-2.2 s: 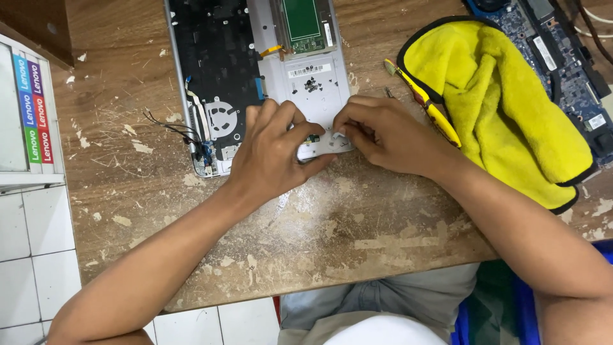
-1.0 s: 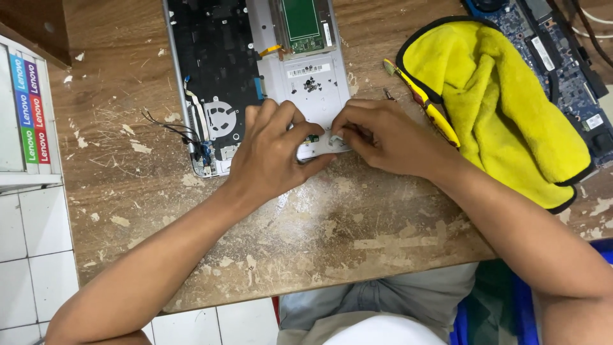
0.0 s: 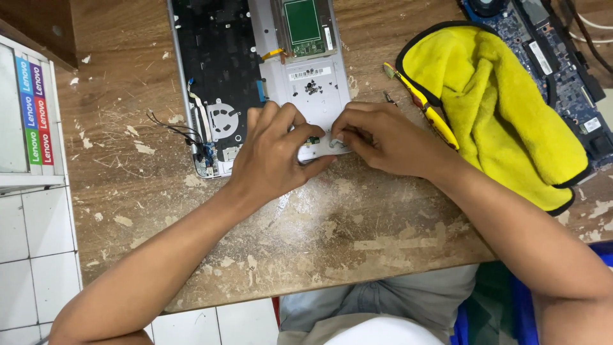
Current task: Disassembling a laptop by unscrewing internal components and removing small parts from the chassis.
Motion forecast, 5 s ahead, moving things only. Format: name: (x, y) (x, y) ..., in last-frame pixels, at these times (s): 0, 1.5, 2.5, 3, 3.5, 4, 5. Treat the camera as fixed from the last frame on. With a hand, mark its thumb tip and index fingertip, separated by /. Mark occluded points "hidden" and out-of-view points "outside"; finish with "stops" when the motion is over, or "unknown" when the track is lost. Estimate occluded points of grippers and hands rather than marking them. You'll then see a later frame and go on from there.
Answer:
small silver metal bracket: (336, 143) (335, 139) (349, 122) (353, 115) (354, 113) (352, 113) (349, 122)
left hand: (331, 160)/(318, 139) (331, 160)/(318, 140) (333, 147)/(328, 148) (335, 142)/(321, 148) (335, 138)/(325, 142) (337, 153)/(318, 158) (331, 156)/(321, 156)
right hand: (342, 136)/(335, 139) (340, 130)/(336, 136) (355, 120)/(351, 121) (358, 108)/(351, 109) (359, 104)/(353, 105) (359, 105)/(351, 104) (355, 116)/(348, 118)

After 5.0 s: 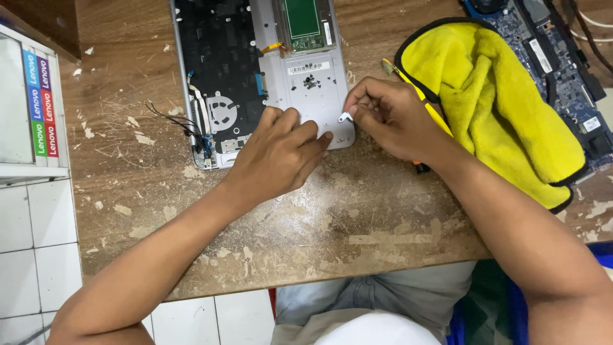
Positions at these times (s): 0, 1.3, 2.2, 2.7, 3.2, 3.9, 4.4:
small silver metal bracket: (346, 117) (345, 119) (345, 117) (345, 119) (345, 118) (345, 119) (336, 135)
left hand: (327, 151)/(318, 151) (327, 153)/(334, 148) (336, 160)/(328, 158) (327, 153)/(335, 154) (326, 154)/(316, 152) (336, 164)/(316, 156) (326, 141)/(323, 138)
right hand: (351, 111)/(345, 113) (351, 111)/(345, 111) (351, 110)/(346, 111) (352, 111)/(345, 112) (351, 113)/(345, 112) (352, 112)/(345, 114) (343, 131)/(339, 128)

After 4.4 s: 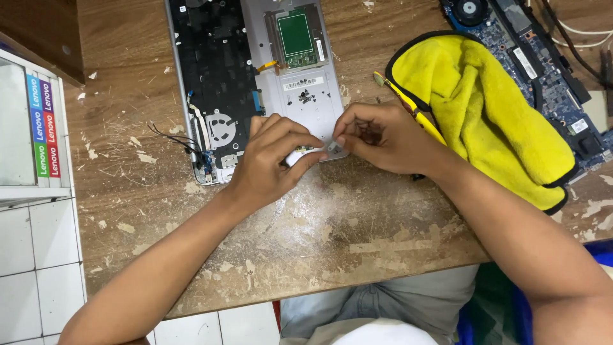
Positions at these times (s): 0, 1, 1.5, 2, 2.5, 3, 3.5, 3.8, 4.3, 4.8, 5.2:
small silver metal bracket: (332, 147) (329, 156) (325, 158) (321, 162) (324, 143) (324, 149) (323, 148) (324, 151) (326, 152) stops
yellow toothbrush: (412, 108) (412, 108) (407, 105) (402, 101) (377, 132) (371, 139) (374, 131) (371, 135) stops
left hand: (323, 152)/(320, 150) (329, 159)/(330, 154) (324, 159)/(324, 161) (320, 163)/(313, 164) (320, 147)/(318, 137) (330, 157)/(327, 139) (330, 157)/(321, 133) (328, 159)/(308, 139) (325, 160)/(302, 139) (326, 163)/(305, 144) (329, 171)/(306, 146)
right hand: (339, 142)/(335, 139) (335, 159)/(322, 142) (380, 102)/(375, 85) (390, 101)/(387, 88) (343, 139)/(342, 141) (339, 147)/(337, 151) (347, 139)/(347, 146) (343, 143)/(341, 151) stops

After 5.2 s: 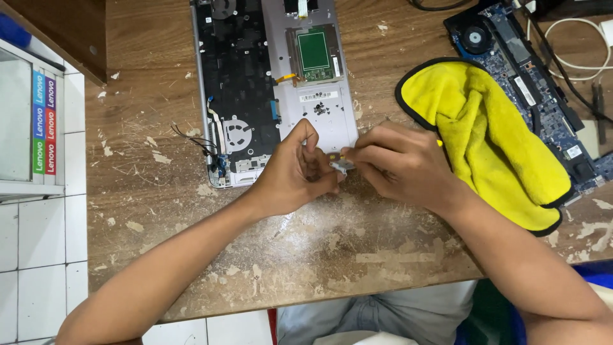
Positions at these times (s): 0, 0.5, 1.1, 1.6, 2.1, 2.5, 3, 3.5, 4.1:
small silver metal bracket: (339, 167) (339, 181) (341, 158) (341, 158) (341, 162) (340, 166) (337, 156) (336, 160) (339, 164)
yellow toothbrush: (387, 149) (383, 165) (393, 149) (396, 141) (387, 147) (382, 151) (398, 141) (387, 144) (390, 147)
left hand: (339, 181)/(319, 156) (341, 187)/(325, 157) (335, 160)/(313, 142) (335, 158)/(313, 138) (335, 163)/(317, 139) (339, 171)/(318, 139) (337, 164)/(320, 133) (337, 168)/(326, 134) (337, 166)/(329, 131)
right hand: (352, 156)/(353, 164) (343, 173)/(339, 172) (346, 163)/(346, 146) (361, 147)/(368, 146) (350, 153)/(359, 154) (343, 159)/(352, 159) (357, 147)/(365, 150) (346, 151)/(355, 153) (349, 156)/(355, 160)

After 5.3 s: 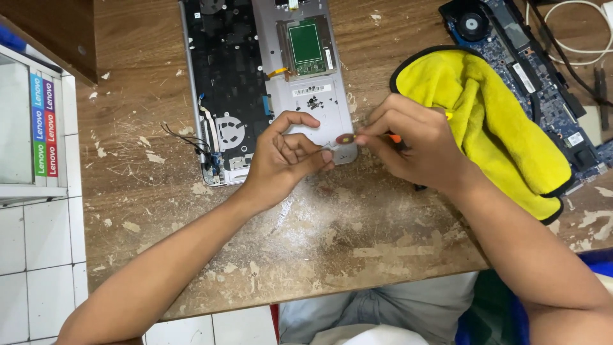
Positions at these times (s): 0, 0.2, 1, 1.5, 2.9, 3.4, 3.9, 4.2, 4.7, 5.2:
small silver metal bracket: (328, 149) (328, 148) (333, 160) (332, 154) (330, 158) (328, 151) (332, 156) (330, 157) (332, 151) (334, 148)
yellow toothbrush: (396, 127) (394, 128) (378, 141) (384, 136) (379, 140) (379, 137) (380, 140) (375, 143) (379, 138) (388, 130)
left hand: (328, 156)/(320, 125) (329, 157)/(319, 127) (335, 169)/(324, 131) (332, 161)/(331, 132) (330, 163)/(330, 125) (328, 154)/(315, 116) (331, 159)/(324, 118) (330, 163)/(324, 116) (325, 154)/(318, 115) (328, 155)/(325, 123)
right hand: (353, 135)/(363, 139) (348, 136)/(358, 139) (337, 154)/(348, 158) (340, 146)/(346, 151) (336, 151)/(343, 156) (338, 146)/(342, 147) (335, 152)/(344, 153) (332, 153)/(341, 156) (341, 146)/(347, 149) (349, 139)/(356, 143)

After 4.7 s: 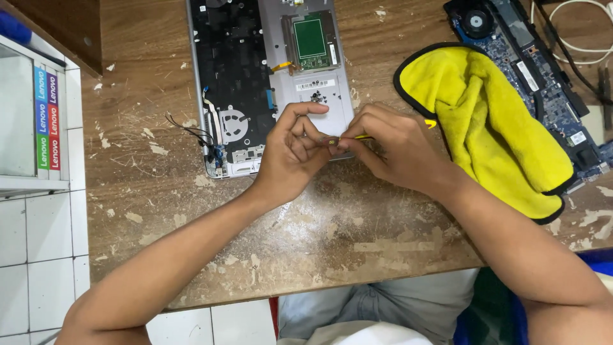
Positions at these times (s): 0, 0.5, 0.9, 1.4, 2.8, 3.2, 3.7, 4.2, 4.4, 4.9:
small silver metal bracket: (335, 145) (337, 142) (339, 144) (341, 145) (338, 156) (341, 154) (339, 149) (339, 153) (338, 158) (333, 157)
yellow toothbrush: (382, 132) (392, 124) (397, 122) (409, 115) (386, 135) (389, 133) (392, 129) (388, 134) (386, 137) (375, 144)
left hand: (328, 148)/(322, 109) (331, 149)/(328, 117) (332, 153)/(328, 115) (332, 154)/(328, 112) (341, 164)/(336, 114) (343, 160)/(338, 116) (341, 157)/(327, 107) (341, 163)/(324, 104) stops
right hand: (345, 140)/(350, 143) (352, 133)/(359, 137) (353, 131)/(361, 137) (363, 124)/(370, 131) (344, 150)/(349, 151) (347, 146)/(352, 147) (351, 140)/(357, 142) (347, 146)/(351, 148) (345, 150)/(349, 152) (337, 151)/(341, 151)

